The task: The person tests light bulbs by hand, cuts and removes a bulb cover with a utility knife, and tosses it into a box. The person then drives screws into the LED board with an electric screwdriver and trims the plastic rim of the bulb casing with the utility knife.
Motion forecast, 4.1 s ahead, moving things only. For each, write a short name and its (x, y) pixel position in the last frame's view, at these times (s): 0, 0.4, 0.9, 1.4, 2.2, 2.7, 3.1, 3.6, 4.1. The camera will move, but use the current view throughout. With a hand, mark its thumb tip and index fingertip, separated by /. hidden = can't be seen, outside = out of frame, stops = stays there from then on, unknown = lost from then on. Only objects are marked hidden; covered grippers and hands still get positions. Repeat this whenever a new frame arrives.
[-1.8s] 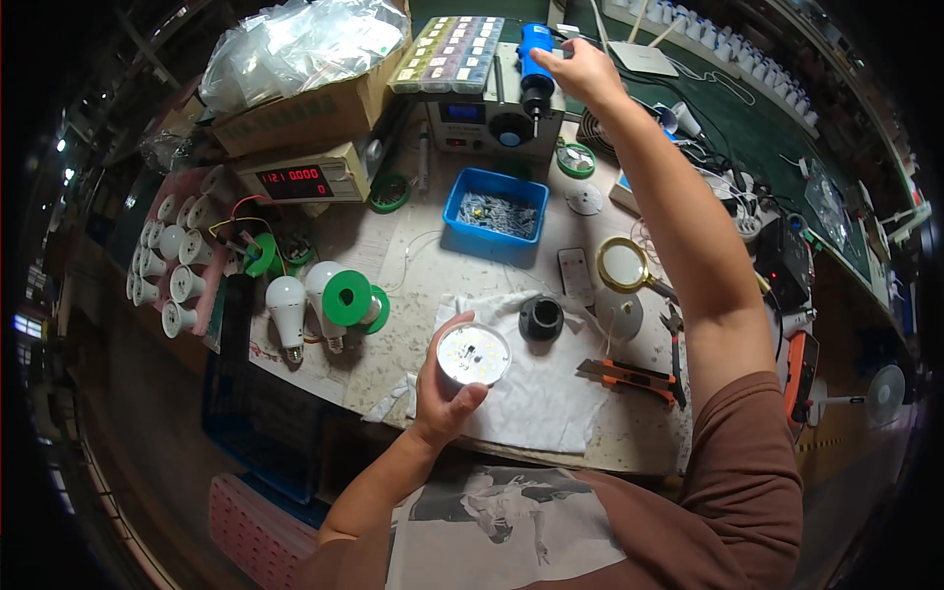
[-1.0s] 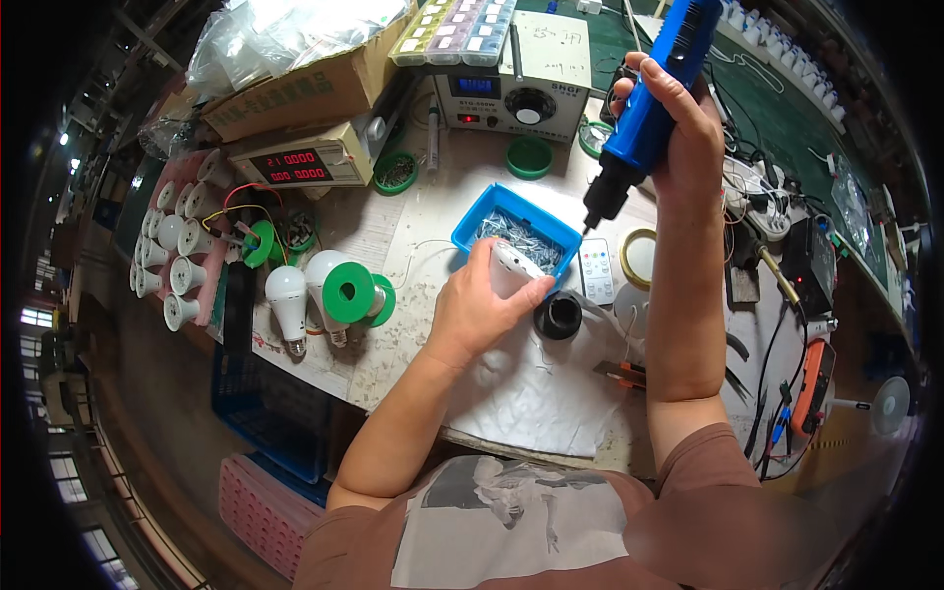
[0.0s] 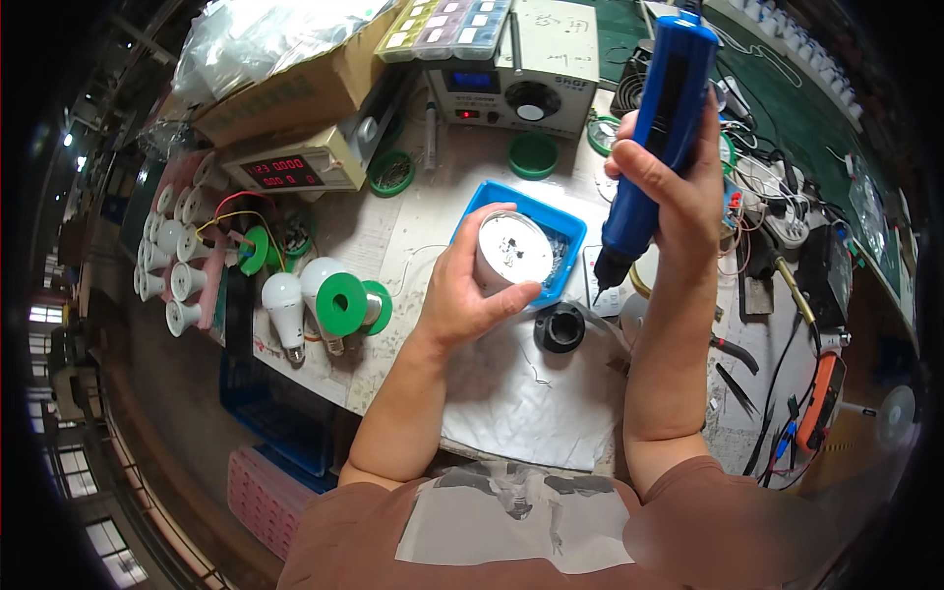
white bulb casing with LED board: (513, 251) (506, 252) (511, 258) (515, 256) (518, 259) (512, 259) (512, 259) (512, 258) (532, 284)
blue electric screwdriver: (658, 145) (676, 152) (693, 173) (694, 168) (698, 177) (690, 169) stops
left hand: (536, 292)/(504, 207) (527, 291)/(498, 207) (530, 295)/(506, 217) (532, 293)/(510, 217) (536, 297)/(516, 223) (532, 297)/(510, 220) (530, 296)/(508, 220) (534, 294)/(508, 220) (544, 324)/(541, 247)
right hand: (612, 147)/(669, 65) (642, 124)/(682, 85) (779, 159)/(725, 117) (790, 157)/(701, 95) (799, 147)/(734, 102) (764, 139)/(702, 107) (758, 134)/(703, 109) (725, 118)/(695, 105) (748, 138)/(715, 112)

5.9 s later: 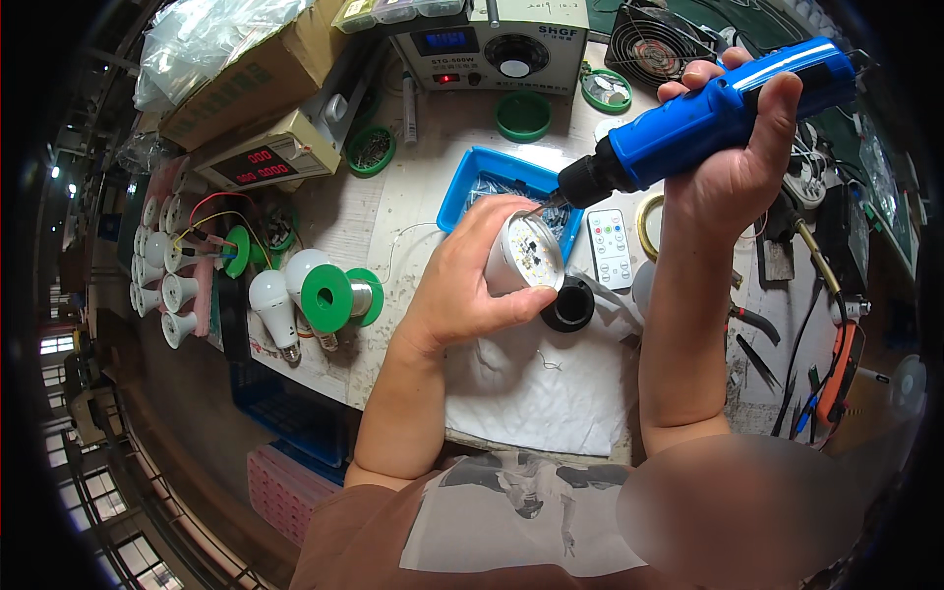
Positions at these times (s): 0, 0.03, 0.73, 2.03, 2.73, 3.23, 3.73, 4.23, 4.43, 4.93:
white bulb casing with LED board: hidden hidden (514, 244) (496, 224) (485, 227) (527, 254) (482, 213) (465, 205) (466, 219) (433, 350)
blue electric screwdriver: (705, 122) (705, 122) (721, 121) (720, 143) (753, 139) (750, 123) outside outside outside hidden
right hand: (798, 95)/(730, 55) (798, 95)/(731, 55) (797, 93)/(743, 63) (861, 179)/(782, 45) (852, 150)/(800, 55) (835, 120)/(787, 60) outside outside (572, 42)/(582, 16) (688, 359)/(698, 336)

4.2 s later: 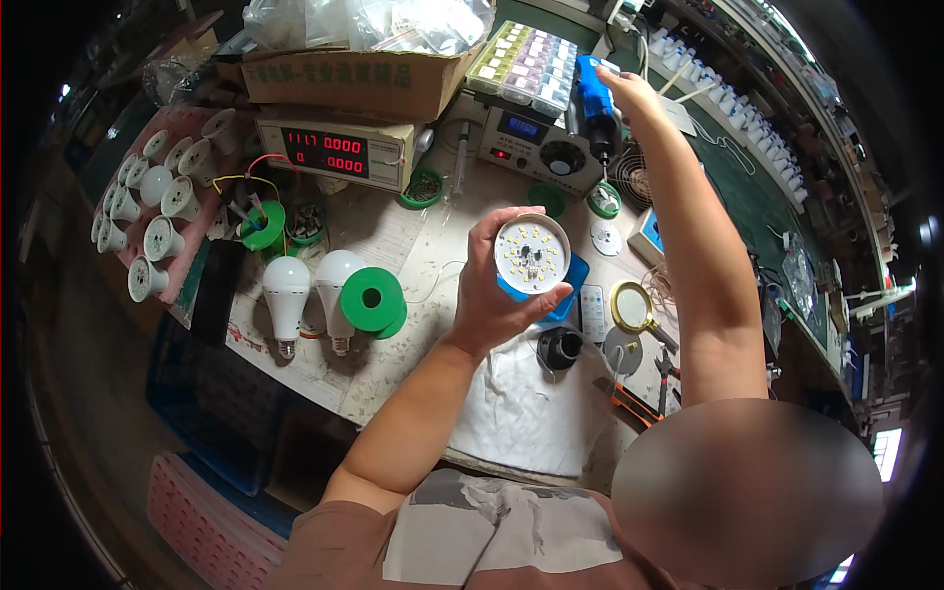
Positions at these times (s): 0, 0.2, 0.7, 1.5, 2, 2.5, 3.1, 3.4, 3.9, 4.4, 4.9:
white bulb casing with LED board: (531, 254) (529, 263) (549, 330) (471, 463) (471, 466) (475, 465) (483, 458) (488, 453) (495, 462) stops
orange and black utility knife: (636, 406) (636, 406) (636, 406) (620, 423) (595, 468) (569, 474) (573, 462) (582, 462) (574, 461) stops
left hand: (567, 293)/(512, 212) (565, 301)/(511, 219) (589, 393)/(523, 258) (500, 495)/(448, 414) (495, 496)/(449, 418) (487, 483)/(472, 436) (496, 471)/(486, 428) (497, 467)/(491, 418) (509, 482)/(498, 432) stops
right hand: (583, 74)/(608, 83) (609, 166)/(613, 146) (639, 398)/(647, 381) (617, 410)/(626, 383) (592, 438)/(590, 426) (526, 486)/(521, 457) (536, 473)/(532, 442) (549, 476)/(549, 453) (545, 474)/(531, 464) stops

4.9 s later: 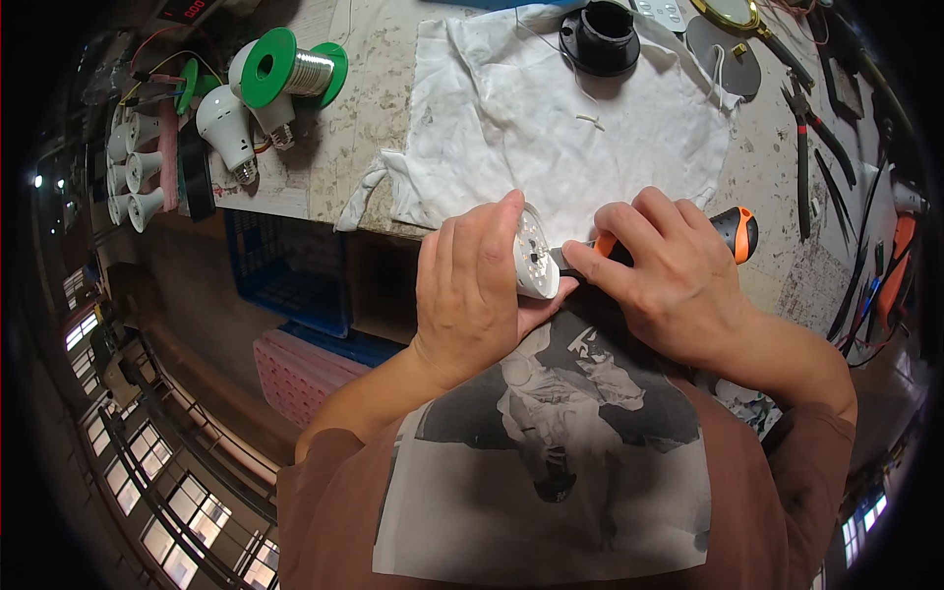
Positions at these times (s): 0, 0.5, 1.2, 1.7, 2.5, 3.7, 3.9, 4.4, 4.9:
white bulb casing with LED board: (533, 252) (526, 238) (518, 231) (516, 227) (513, 219) (521, 244) (519, 240) (518, 238) (524, 244)
orange and black utility knife: (649, 246) (646, 239) (643, 234) (645, 232) (640, 223) (642, 235) (641, 238) (645, 238) (647, 231)
left hand: (568, 278)/(516, 190) (552, 271)/(507, 175) (538, 266)/(504, 171) unknown
right hand: (613, 275)/(585, 248) (602, 265)/(585, 237) (601, 263)/(577, 237) (609, 265)/(585, 238) (596, 257)/(577, 228) (600, 274)/(582, 243) (597, 270)/(577, 237) (601, 273)/(585, 244) (609, 272)/(589, 249)

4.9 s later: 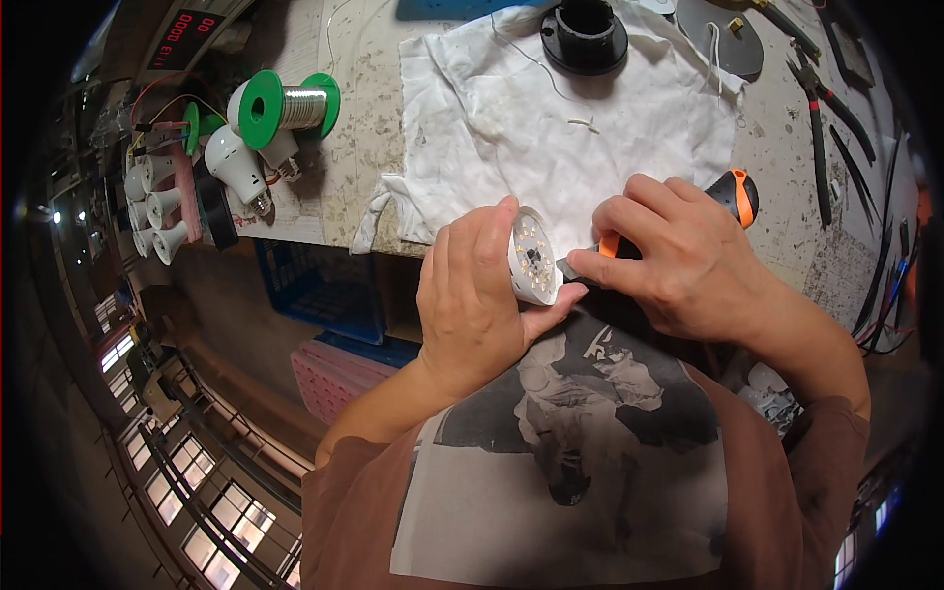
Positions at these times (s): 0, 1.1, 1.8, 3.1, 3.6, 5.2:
white bulb casing with LED board: (531, 257) (534, 257) (529, 250) (517, 249) (503, 262) (511, 279)
orange and black utility knife: (656, 233) (656, 239) (657, 250) (656, 253) (654, 269) (640, 207)
left hand: (571, 287)/(507, 194) (577, 291)/(508, 195) (564, 280)/(504, 192) (563, 288)/(488, 189) (559, 310)/(468, 207) (559, 317)/(492, 215)
right hand: (620, 278)/(597, 257) (625, 285)/(598, 265) (610, 283)/(593, 248) (619, 282)/(594, 252) (617, 296)/(594, 266) (602, 232)/(583, 199)

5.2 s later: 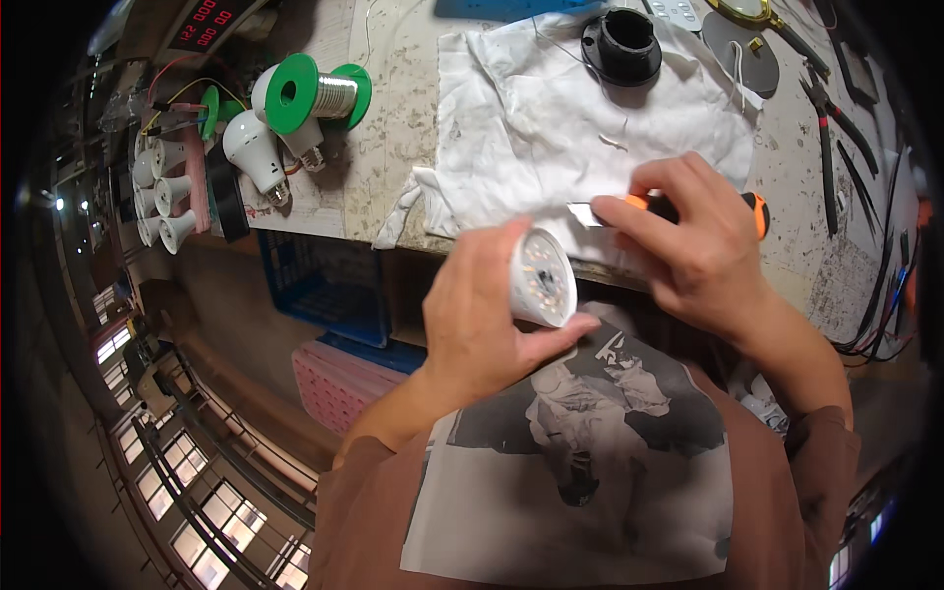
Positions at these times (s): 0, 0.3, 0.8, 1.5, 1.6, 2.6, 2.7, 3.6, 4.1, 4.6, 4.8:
white bulb casing with LED board: (541, 277) (539, 228) (550, 245) (551, 247) (552, 247) (550, 247) (552, 249) (564, 260) stops
orange and black utility knife: (667, 212) (684, 253) (691, 238) (675, 237) (675, 237) (678, 237) (677, 237) (680, 246) (678, 264) (678, 263) (677, 255)
left hand: (584, 318)/(529, 212) (581, 272)/(519, 167) (584, 291)/(544, 189) (580, 281)/(538, 190) stops
right hand: (629, 235)/(615, 202) (643, 292)/(636, 268) (658, 273)/(643, 249) (639, 271)/(614, 247) (637, 273)/(618, 247) (649, 274)/(622, 246) (646, 276)/(619, 248) (650, 274)/(623, 245) (632, 293)/(620, 256) (629, 287)/(618, 250) (629, 283)/(617, 250)

